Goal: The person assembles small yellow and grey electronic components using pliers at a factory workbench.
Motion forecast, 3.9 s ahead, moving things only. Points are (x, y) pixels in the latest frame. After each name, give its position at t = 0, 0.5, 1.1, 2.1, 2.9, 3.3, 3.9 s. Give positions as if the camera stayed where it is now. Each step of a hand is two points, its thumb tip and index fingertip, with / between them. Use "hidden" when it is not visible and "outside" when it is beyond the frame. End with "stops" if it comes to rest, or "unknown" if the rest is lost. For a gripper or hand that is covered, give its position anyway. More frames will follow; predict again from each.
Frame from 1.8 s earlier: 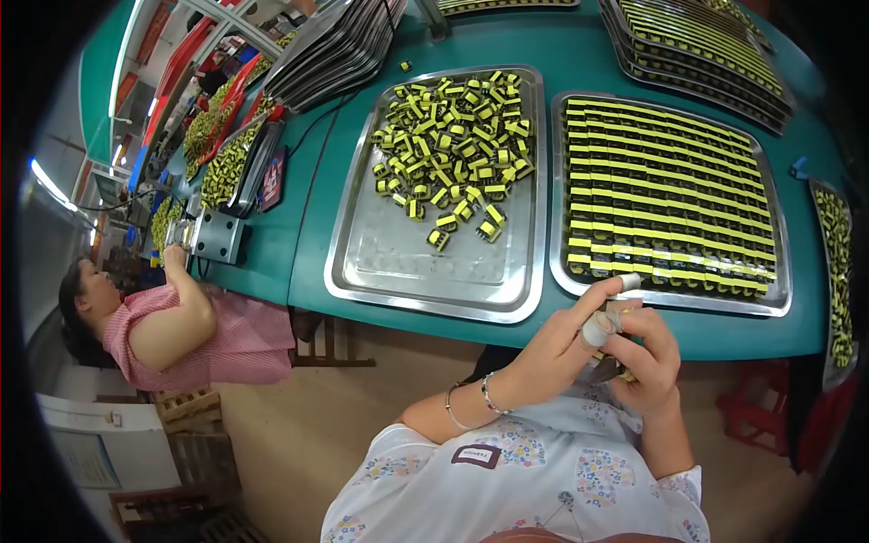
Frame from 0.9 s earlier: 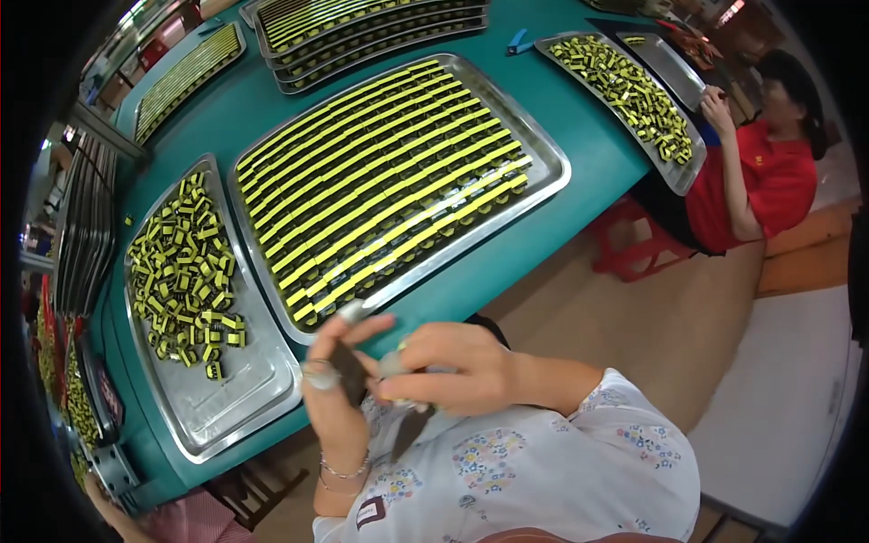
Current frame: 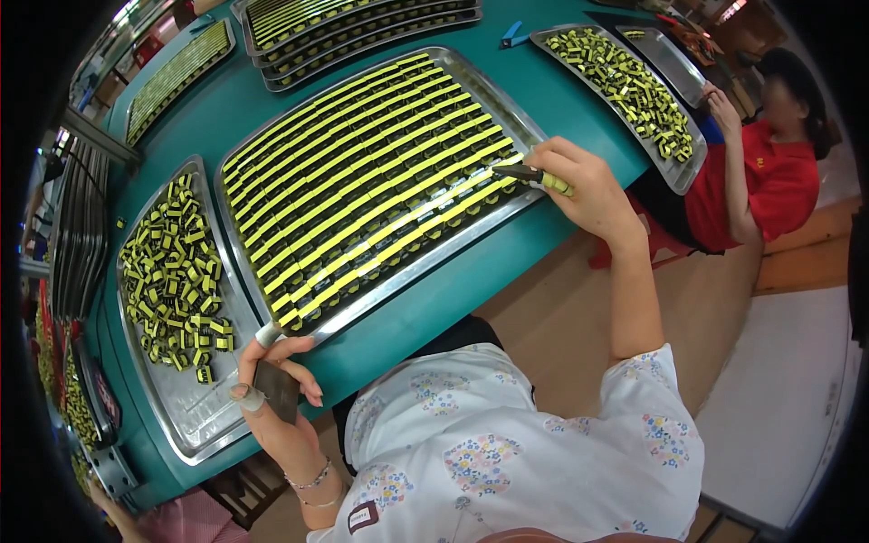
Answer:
yellow-handled pliers: (535, 175) (557, 167) (545, 150) (543, 140) (523, 96) (520, 107) (537, 154)
flat grey metal file: (276, 390) (268, 399) (248, 416) (250, 416) (259, 390) (256, 364) (240, 331)
left hand: (227, 387)/(269, 329) (227, 394)/(258, 339) (248, 397)/(247, 361) (255, 397)/(246, 360) (262, 369)/(264, 339) (264, 355)/(266, 321) (248, 331)/(237, 293)
right hand: (549, 181)/(535, 163) (552, 180)/(540, 159) (540, 155)/(542, 139) (540, 153)/(542, 141) (515, 107)/(527, 95) (511, 119)/(520, 101) (538, 170)/(535, 144)

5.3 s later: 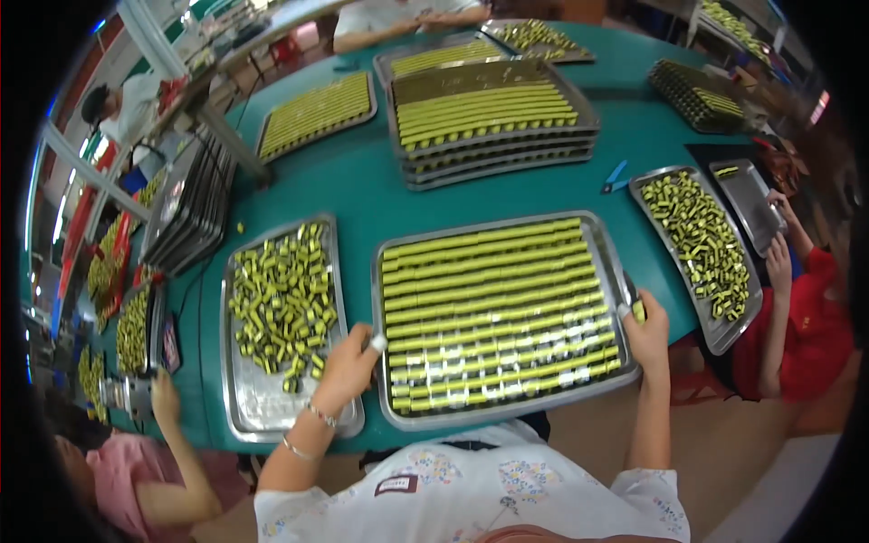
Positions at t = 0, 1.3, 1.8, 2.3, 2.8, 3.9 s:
yellow-handled pliers: (635, 303) (579, 78) (590, 80) (589, 78) (587, 73) (424, 244)
metal tray with rows of yellow components: (500, 319) (480, 102) (487, 102) (482, 105) (481, 100) (468, 88)
left hand: (382, 340)/(374, 335) (375, 101)/(371, 111) (384, 103)/(388, 112) (379, 110)/(386, 117) (375, 105)/(380, 114) (180, 215)/(173, 211)
right hand: (627, 309)/(630, 294) (568, 88)/(577, 89) (575, 88)/(580, 87) (573, 83)/(577, 83) (572, 79)/(573, 79) (426, 249)/(423, 240)

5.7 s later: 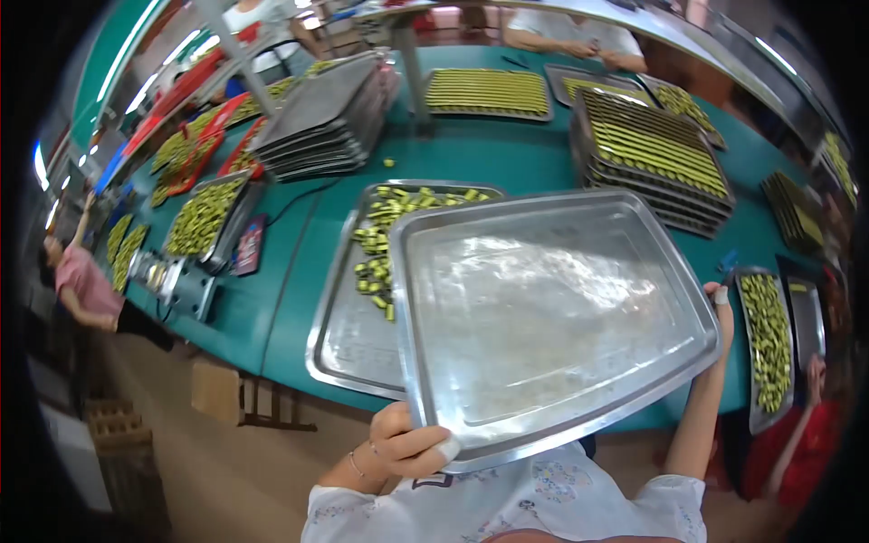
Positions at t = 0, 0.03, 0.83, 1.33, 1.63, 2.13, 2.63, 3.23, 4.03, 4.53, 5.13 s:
yellow-handled pliers: hidden hidden (726, 355) (562, 388) (537, 383) (541, 386) (548, 389) (557, 377) (536, 382) (532, 382) (566, 361)
flat grey metal file: hidden hidden (480, 368) (397, 333) (397, 316) (425, 304) (374, 264) (354, 269) (255, 313) (261, 315) (284, 328)
empty metal tray: (554, 320) (572, 334) (614, 343) (624, 328) stops
left hand: (440, 433)/(446, 443) (456, 432)/(466, 441) (470, 382)/(509, 362) (399, 324)/(423, 297) (398, 308)/(419, 285) (421, 297)/(446, 268) (376, 268)/(385, 235) (355, 266)/(364, 240) (258, 306)/(259, 300) (266, 310)/(266, 303) (292, 323)/(289, 312)
right hand: (719, 284)/(704, 286) (729, 301)/(715, 302) (720, 357)/(728, 344) (571, 397)/(564, 379) (547, 391)/(543, 379) (548, 399)/(547, 381) (557, 399)/(548, 383) (565, 388)/(554, 372) (555, 391)/(544, 376) (552, 394)/(542, 377) (565, 376)/(565, 361)

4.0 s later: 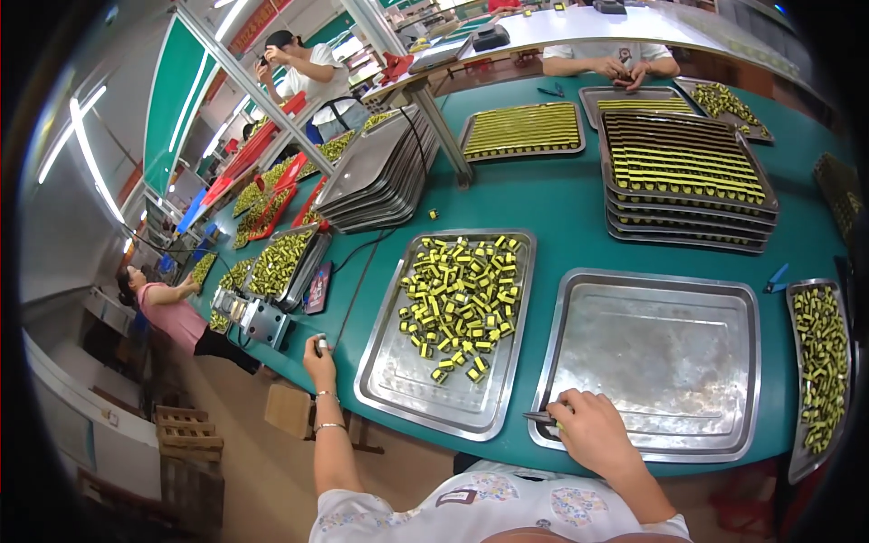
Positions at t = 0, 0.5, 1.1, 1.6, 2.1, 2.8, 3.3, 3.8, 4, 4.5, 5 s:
yellow-handled pliers: (547, 418) (543, 418) (579, 399) (572, 391) (566, 394) (559, 392) stops
flat grey metal file: (318, 348) (323, 349) (340, 361) (341, 352) (339, 349) (334, 342) (336, 345) (339, 348) (325, 349) (367, 350) (393, 262)
left hand: (321, 342)/(322, 337) (327, 346)/(327, 339) (347, 358)/(345, 348) (348, 350)/(345, 341) (345, 346)/(342, 338) (341, 339)/(337, 333) (343, 342)/(338, 336) (345, 346)/(341, 338) (331, 346)/(329, 335) (358, 337)/(368, 328) (406, 264)/(409, 252)
right hand: (567, 428)/(555, 412) (563, 430)/(552, 414) (577, 413)/(578, 398) (575, 407)/(576, 392) (567, 407)/(569, 393) stops

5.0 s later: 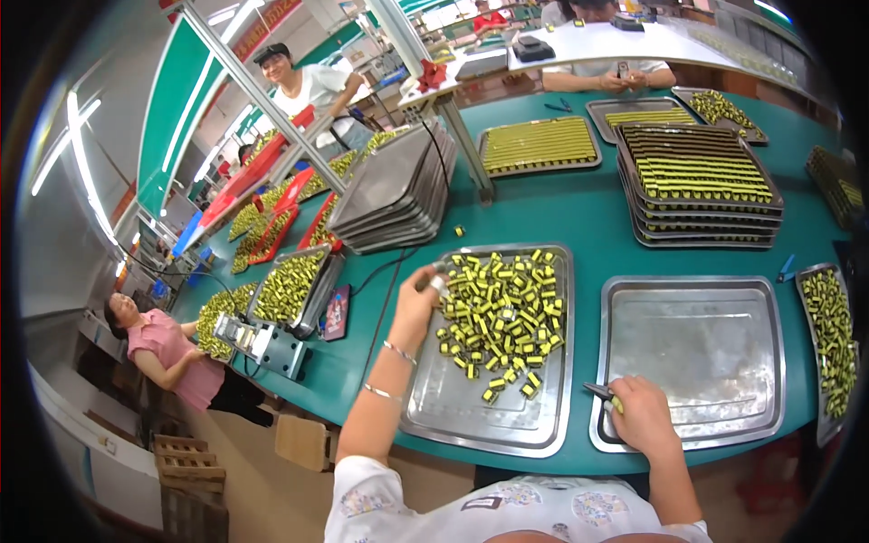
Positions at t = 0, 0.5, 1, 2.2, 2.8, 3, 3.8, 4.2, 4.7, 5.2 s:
yellow-handled pliers: (607, 395) (610, 396) (609, 396) (626, 391) (617, 394) (616, 394) (611, 397) stops
flat grey metal file: (425, 281) (455, 236) (457, 243) hidden hidden hidden (445, 319) (457, 252) (513, 237) (521, 261)
pile of loose yellow and grey components: (500, 312) (500, 312) (500, 312) (520, 315) (505, 336) stops
left hand: (440, 282)/(441, 269) (463, 239)/(468, 233) (468, 244)/(470, 243) (493, 261)/(495, 254) (475, 290)/(479, 284) (469, 302)/(476, 294) (454, 318)/(455, 312) (469, 253)/(472, 250) (529, 240)/(534, 241) (533, 271)/(539, 268)

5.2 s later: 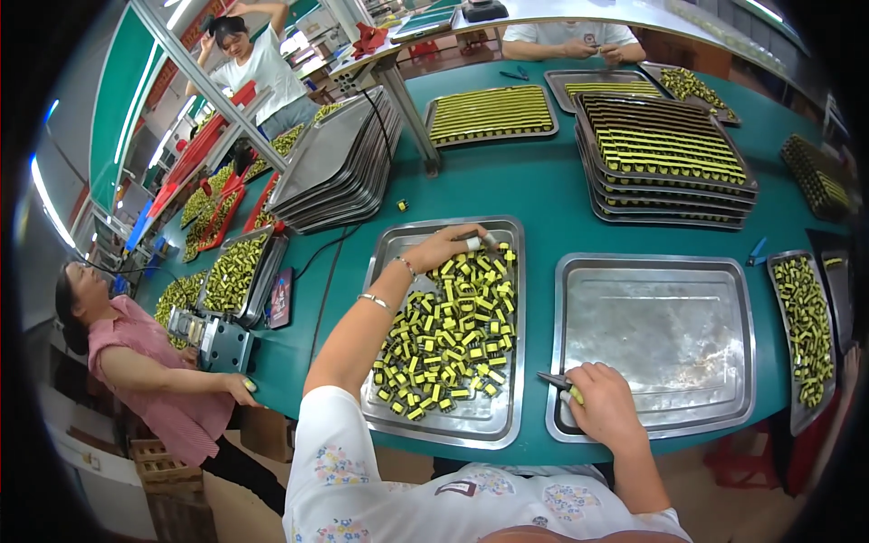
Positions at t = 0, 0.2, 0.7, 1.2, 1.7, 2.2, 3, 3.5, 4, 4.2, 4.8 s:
yellow-handled pliers: (566, 386) (560, 383) (562, 382) (564, 380) (559, 383) (564, 382) (563, 381) (565, 383) (554, 391) (550, 395) (548, 397)
flat grey metal file: (464, 236) (450, 248) (427, 261) (482, 238) (471, 249) (438, 240) (393, 297) (451, 363) (460, 379) (469, 387) (476, 393)
small yellow and grey component: hidden (433, 236) (433, 236) (433, 236) (433, 236) (443, 241) (421, 283) (481, 356) (496, 371) (504, 378) (513, 389)
pile of loose yellow and grey components: (448, 326) (442, 335) (443, 340) (448, 346) (444, 345) stops
left hand: (477, 247)/(484, 243) (468, 258)/(476, 255) (447, 269)/(453, 261) (496, 247)/(501, 233) (486, 256)/(494, 244) (444, 250)/(438, 234) (418, 289)/(423, 266) (476, 359)/(480, 330) (490, 380)/(491, 347) (505, 390)/(500, 356) (507, 394)/(512, 371)
right hand: (571, 398)/(570, 382) (570, 396)/(568, 381) (569, 401)/(568, 387) (571, 395)/(568, 380) (568, 395)/(567, 381) (570, 395)/(570, 381) (571, 394)/(572, 381) (575, 397)/(572, 381) (559, 403)/(551, 381) (545, 411)/(548, 388) (561, 407)/(551, 387)

